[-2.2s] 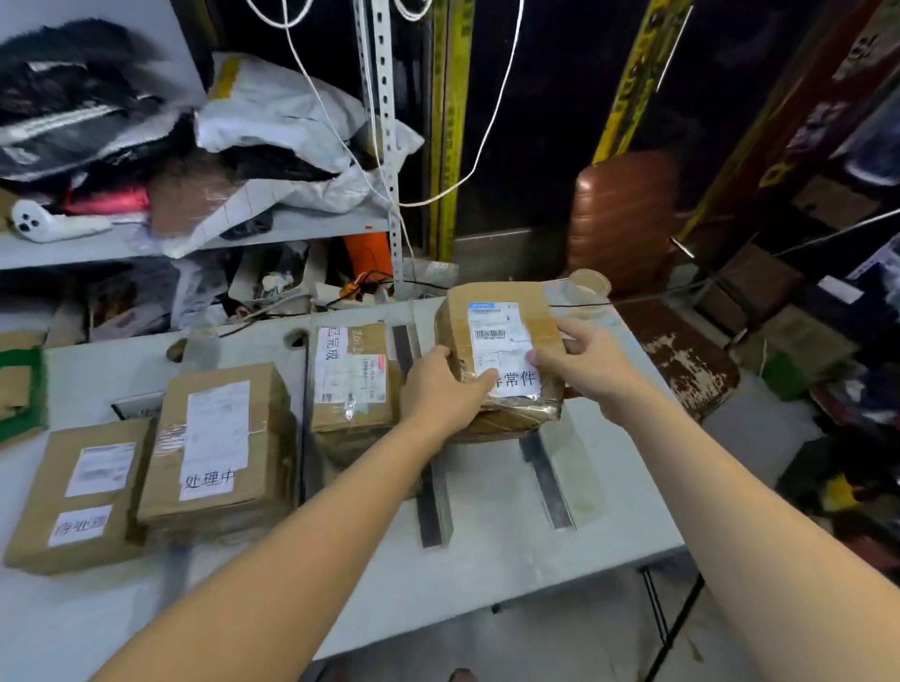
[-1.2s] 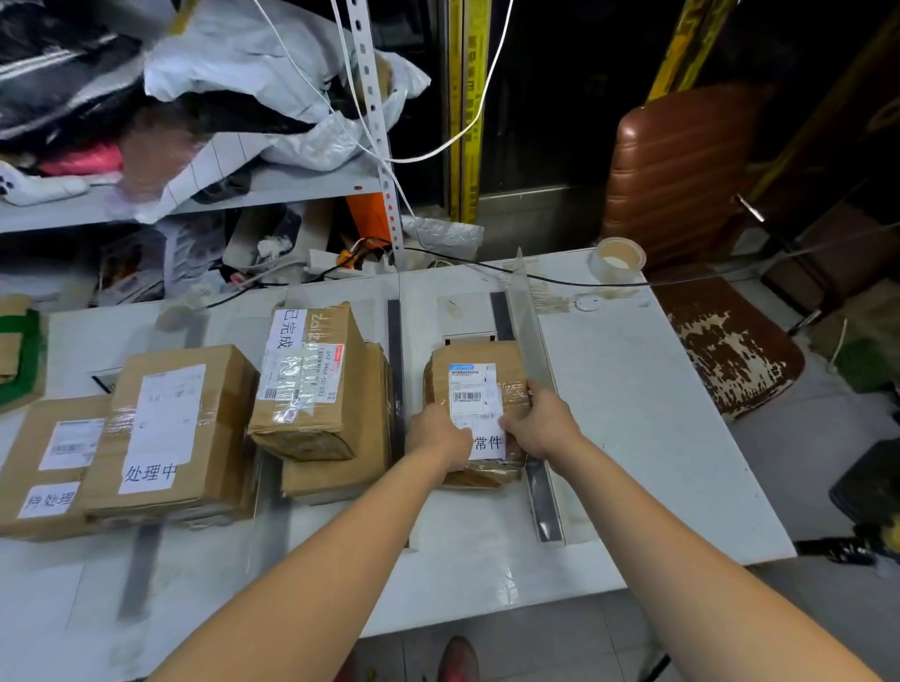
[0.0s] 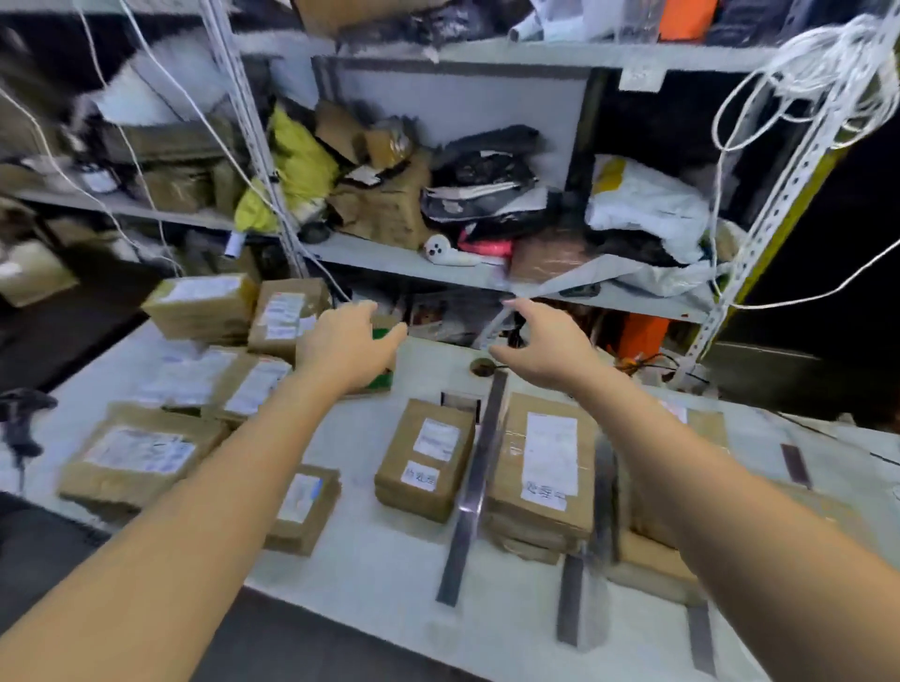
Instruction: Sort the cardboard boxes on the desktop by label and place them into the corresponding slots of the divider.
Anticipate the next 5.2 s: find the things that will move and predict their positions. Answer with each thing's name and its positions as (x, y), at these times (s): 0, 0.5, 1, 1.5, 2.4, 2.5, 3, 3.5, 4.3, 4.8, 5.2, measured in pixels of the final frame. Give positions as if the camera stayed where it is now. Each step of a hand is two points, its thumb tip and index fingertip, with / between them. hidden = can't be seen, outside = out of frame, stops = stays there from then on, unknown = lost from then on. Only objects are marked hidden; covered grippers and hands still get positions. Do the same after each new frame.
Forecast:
large cardboard box labeled 已完成: (256, 391) (256, 391) (262, 391) (262, 389) (354, 334) (379, 328) (596, 323) (744, 406) (725, 420) (745, 425) (745, 425)
left hand: (406, 320)/(373, 302) (230, 350)/(212, 340) (247, 393)/(228, 385) (246, 398)/(229, 385) (321, 328)/(313, 296) (346, 318)/(337, 284) (583, 322)/(550, 277) (743, 416)/(696, 358) (725, 410)/(678, 357) (534, 328)/(508, 290) (327, 301)/(313, 282)
right hand: (489, 346)/(505, 301) (330, 347)/(349, 315) (280, 395)/(314, 372) (265, 401)/(289, 374) (357, 341)/(394, 322) (387, 336)/(414, 318) (627, 337)/(655, 306) (810, 414)/(853, 385) (784, 417)/(832, 385) (591, 336)/(621, 299) (405, 321)/(431, 283)

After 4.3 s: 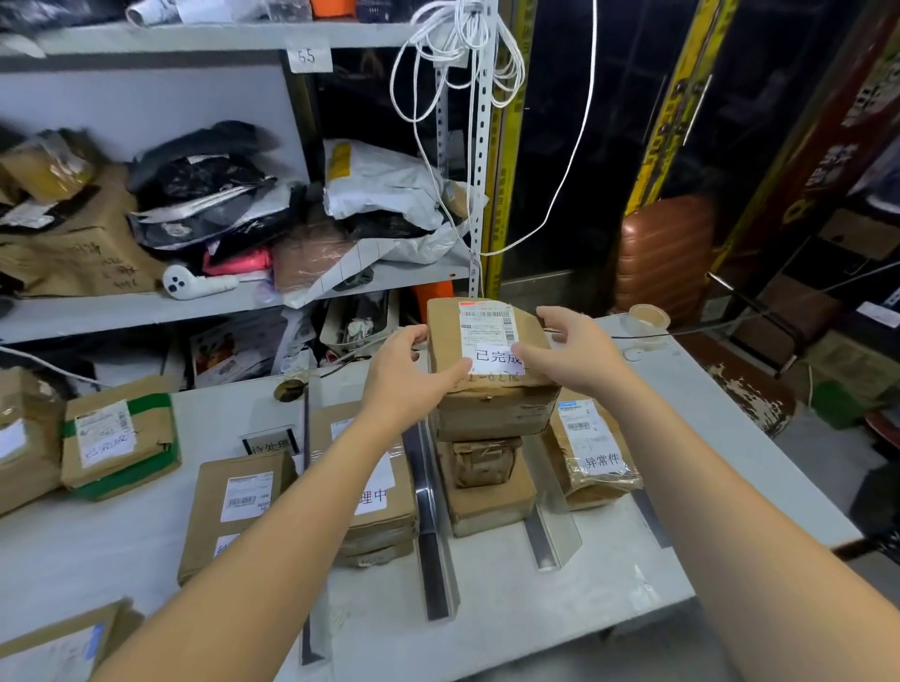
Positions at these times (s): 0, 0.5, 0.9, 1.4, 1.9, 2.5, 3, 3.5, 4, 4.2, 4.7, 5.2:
yellow-taped cardboard box labeled 处理中: outside outside outside outside outside outside outside (38, 381) (296, 361) (339, 371) (360, 397) (364, 401)
left hand: (468, 359)/(426, 324) (270, 348)/(236, 315) outside outside outside outside outside outside (188, 372)/(183, 365) (247, 388)/(240, 369) (270, 407)/(263, 385) (256, 394)/(247, 374)
right hand: (511, 347)/(538, 306) (333, 335)/(355, 287) (115, 393)/(141, 334) outside outside outside outside (49, 375)/(69, 361) (300, 362)/(337, 338) (339, 377)/(386, 341) (355, 395)/(398, 366) (345, 392)/(375, 362)

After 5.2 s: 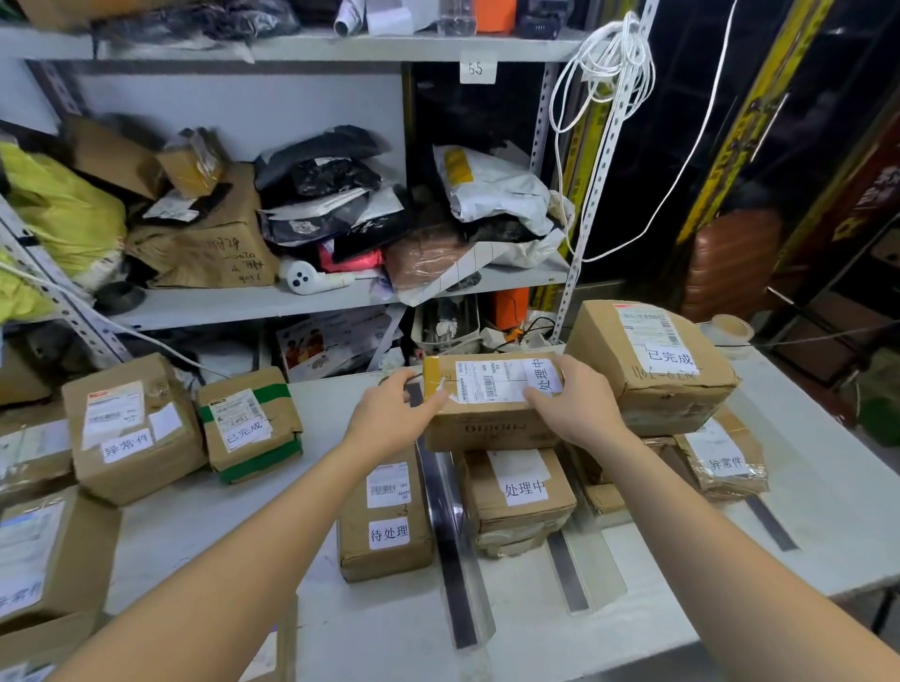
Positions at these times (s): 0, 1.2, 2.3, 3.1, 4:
cardboard box with red-marked label and 异常件 sticker: (132, 426) (132, 426) (125, 410) (183, 391) (459, 339)
left hand: (445, 385)/(418, 365) (15, 460)/outside (92, 450)/(74, 420) (137, 435)/(109, 393) (423, 383)/(400, 316)
right hand: (528, 385)/(546, 358) (163, 420)/(181, 371) (125, 428)/(154, 393) (197, 420)/(204, 376) (508, 400)/(516, 360)

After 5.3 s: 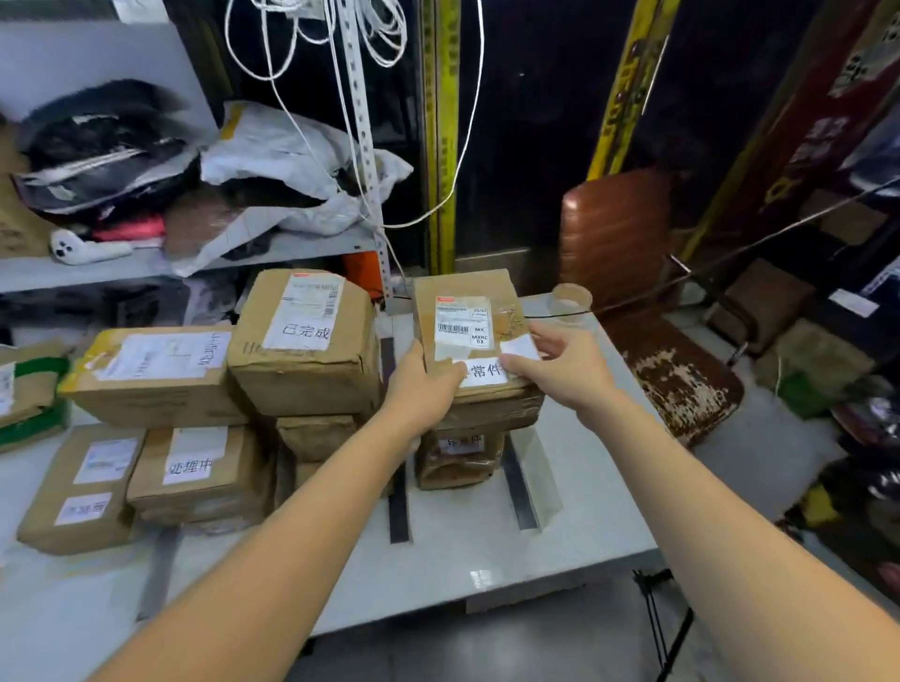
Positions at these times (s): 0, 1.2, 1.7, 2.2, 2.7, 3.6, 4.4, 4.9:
cardboard box with red-marked label and 异常件 sticker: (477, 346) (453, 406) stops
left hand: (462, 363)/(447, 333) (418, 356)/(392, 310) outside outside outside outside outside outside
right hand: (498, 357)/(516, 324) (443, 355)/(471, 320) (122, 305)/(164, 240) outside outside outside outside outside

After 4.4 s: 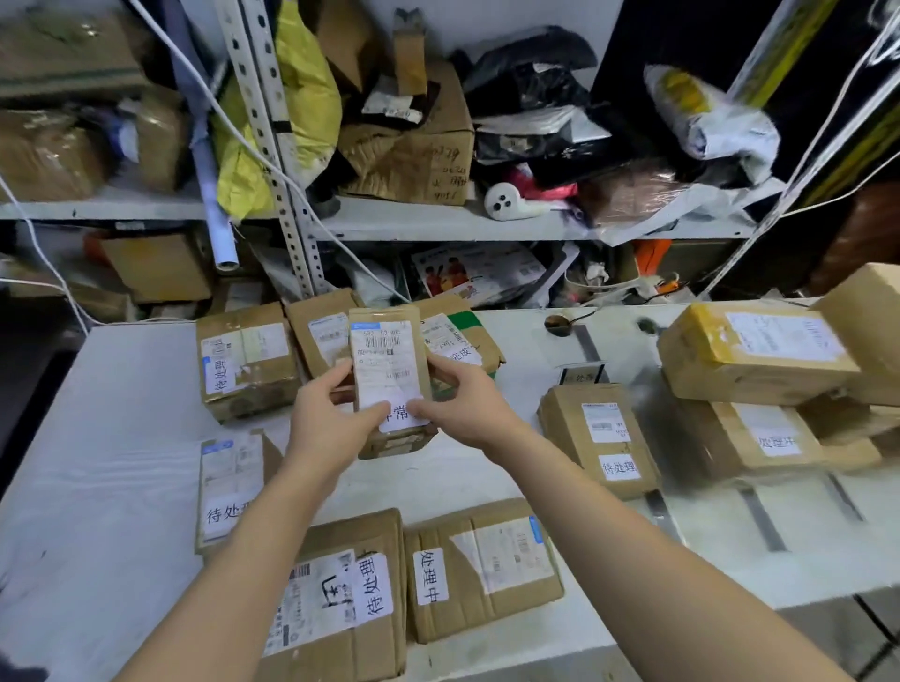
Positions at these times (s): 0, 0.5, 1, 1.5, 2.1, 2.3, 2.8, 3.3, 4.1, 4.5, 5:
narrow cardboard box labeled 异常件: (390, 380) (628, 325) outside outside outside outside outside outside stops
left hand: (389, 407)/(366, 355) (640, 353)/(630, 292) outside outside outside outside outside outside (492, 404)/(427, 359) (261, 473)/(211, 439) (215, 511)/(184, 491)
right hand: (416, 407)/(413, 358) (670, 371)/(657, 307) outside outside outside outside outside outside (598, 383)/(570, 325) (393, 419)/(370, 373) (260, 489)/(274, 447)

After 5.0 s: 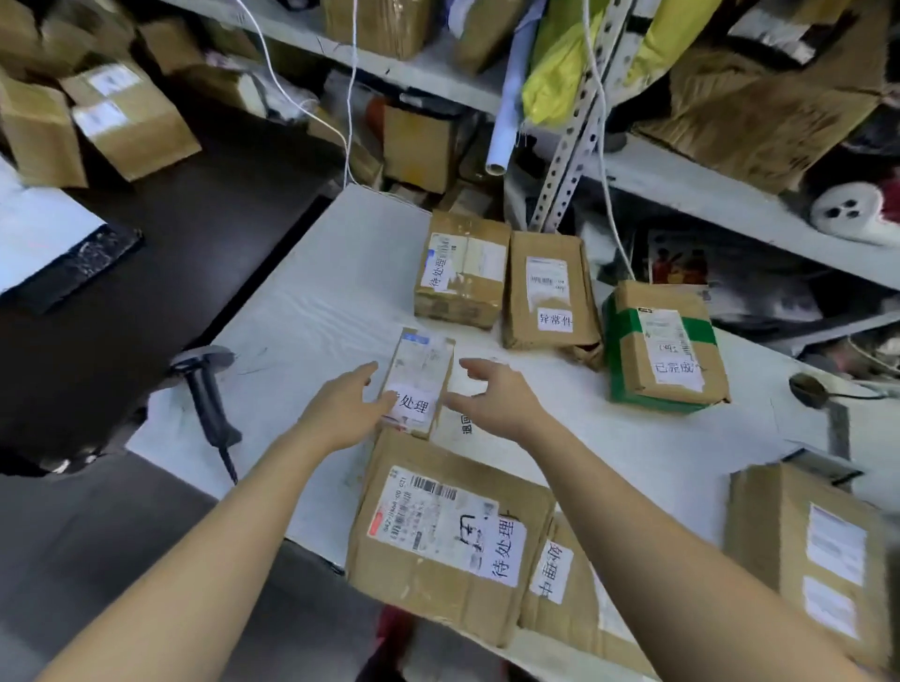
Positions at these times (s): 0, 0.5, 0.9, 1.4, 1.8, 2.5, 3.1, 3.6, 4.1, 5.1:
narrow cardboard box labeled 待处理: (416, 380) (436, 369) (589, 366) (890, 518) (870, 540) (847, 543) stops
square clear-taped cardboard box labeled 待处理: (463, 269) (463, 269) (463, 269) (463, 269) (463, 269) (463, 269) (463, 269) (464, 268) (461, 270) (839, 408)
left hand: (396, 394)/(376, 361) (422, 397)/(436, 352) (593, 396)/(595, 332) outside outside (866, 525)/(834, 452) (495, 281)/(476, 244) (436, 268)/(425, 253) (438, 269)/(436, 249) (868, 446)/(848, 402)
right hand: (440, 398)/(460, 364) (440, 391)/(457, 354) (587, 399)/(613, 349) outside outside outside (609, 327)/(623, 294) (479, 276)/(497, 263) (474, 285)/(488, 262) outside

